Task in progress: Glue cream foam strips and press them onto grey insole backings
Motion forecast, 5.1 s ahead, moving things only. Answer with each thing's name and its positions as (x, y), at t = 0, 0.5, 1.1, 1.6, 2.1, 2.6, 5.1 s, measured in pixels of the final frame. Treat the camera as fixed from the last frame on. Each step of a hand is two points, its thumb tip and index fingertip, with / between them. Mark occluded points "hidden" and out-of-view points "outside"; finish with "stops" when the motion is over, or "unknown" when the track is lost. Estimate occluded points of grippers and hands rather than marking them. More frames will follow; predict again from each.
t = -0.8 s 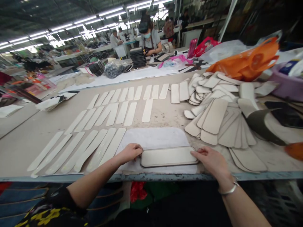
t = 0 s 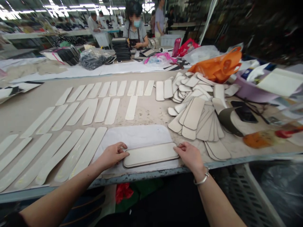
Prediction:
right hand: (176, 147)/(179, 150) (175, 148)/(178, 147) (177, 147)/(177, 147) (178, 147)/(179, 146) (130, 180)/(134, 154) (163, 162)/(169, 144) (182, 145)/(183, 139)

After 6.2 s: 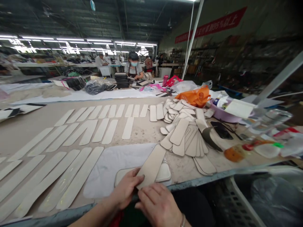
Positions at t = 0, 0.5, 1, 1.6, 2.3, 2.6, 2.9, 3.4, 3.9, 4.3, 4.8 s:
grey insole backing: (151, 166) (143, 177) (143, 176) (142, 175) (145, 174) (144, 175) (145, 174) (145, 181) stops
cream foam strip: (128, 128) (128, 128) (128, 128) (128, 128) (128, 128) (128, 128) (129, 126) (142, 159) (145, 172) (144, 174) (145, 175)
left hand: (146, 173)/(151, 170) (126, 180)/(132, 175) (129, 178)/(131, 168) (119, 174)/(122, 162) (121, 148)/(122, 146) (125, 139)/(125, 141) (127, 136)/(126, 138) (125, 160)/(124, 157) (123, 172)/(119, 178) (122, 174)/(118, 180) (119, 178)/(117, 181)
right hand: (142, 201)/(141, 191) (167, 177)/(171, 162) (160, 183)/(160, 160) (161, 181)/(161, 162) (163, 170)/(165, 157) (165, 171)/(166, 158) (168, 168)/(168, 157) (180, 158)/(173, 156) (173, 166)/(170, 167) (170, 169)/(172, 170) (167, 170)/(170, 170)

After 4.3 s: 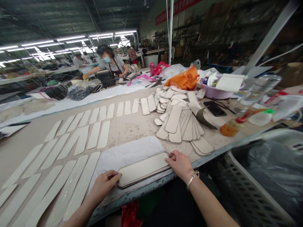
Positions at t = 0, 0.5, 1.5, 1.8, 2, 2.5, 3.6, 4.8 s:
grey insole backing: (146, 176) (146, 176) (146, 176) (146, 176) (146, 176) (141, 181) (152, 166) (154, 163)
cream foam strip: (144, 168) (143, 170) (143, 169) (142, 170) (142, 170) (138, 173) (152, 164) (154, 161)
left hand: (121, 175)/(119, 181) (118, 179)/(118, 182) (119, 177)/(117, 174) (119, 177)/(118, 174) (117, 178)/(116, 176) (116, 179)/(113, 180) (129, 172)/(132, 169) (133, 173)/(133, 171)
right hand: (168, 159)/(170, 158) (166, 160)/(169, 159) (166, 160)/(170, 160) (166, 160)/(169, 160) (165, 161)/(168, 160) (165, 161)/(168, 155) (176, 151)/(176, 144) (176, 149)/(175, 153)

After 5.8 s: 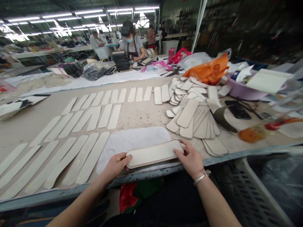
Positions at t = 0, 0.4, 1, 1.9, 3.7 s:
grey insole backing: (155, 156) (153, 157) (156, 157) (145, 159) (167, 162)
cream foam strip: (154, 154) (152, 155) (157, 155) (144, 158) (167, 160)
left hand: (133, 156)/(131, 162) (130, 157)/(126, 164) (132, 157)/(126, 164) (173, 181)/(167, 153) (140, 160)/(142, 150)
right hand: (176, 149)/(179, 142) (174, 151)/(177, 143) (139, 175)/(141, 153) (163, 164)/(164, 149) (183, 170)/(178, 172)

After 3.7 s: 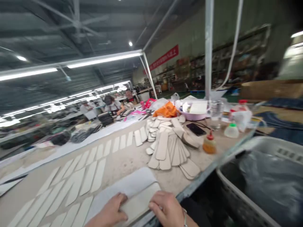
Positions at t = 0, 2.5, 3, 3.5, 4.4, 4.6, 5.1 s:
grey insole backing: (141, 205) (124, 145) (125, 133) (125, 133) hidden hidden hidden
cream foam strip: (140, 203) (144, 147) (144, 136) stops
grey insole backing: (162, 146) (162, 146) (162, 146) (160, 146) (153, 166) (150, 172) (138, 209)
left hand: (122, 219)/(125, 204) (134, 138)/(137, 142) (177, 151)/(176, 149) (158, 155)/(154, 152) unknown

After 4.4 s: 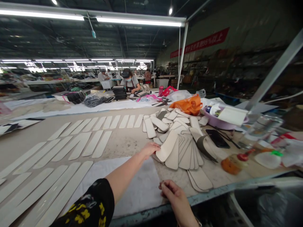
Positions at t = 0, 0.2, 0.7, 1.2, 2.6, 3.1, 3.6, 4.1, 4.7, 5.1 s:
grey insole backing: (157, 159) (154, 164) (128, 196) (128, 192) (132, 193) stops
cream foam strip: (92, 143) (92, 143) (92, 143) (90, 143) (131, 186) (135, 185) (136, 187) stops
right hand: (161, 184)/(161, 187) (164, 188)/(163, 187) (148, 201)/(150, 187) (144, 205)/(142, 192) (160, 184)/(159, 188) (159, 185)/(161, 193) stops

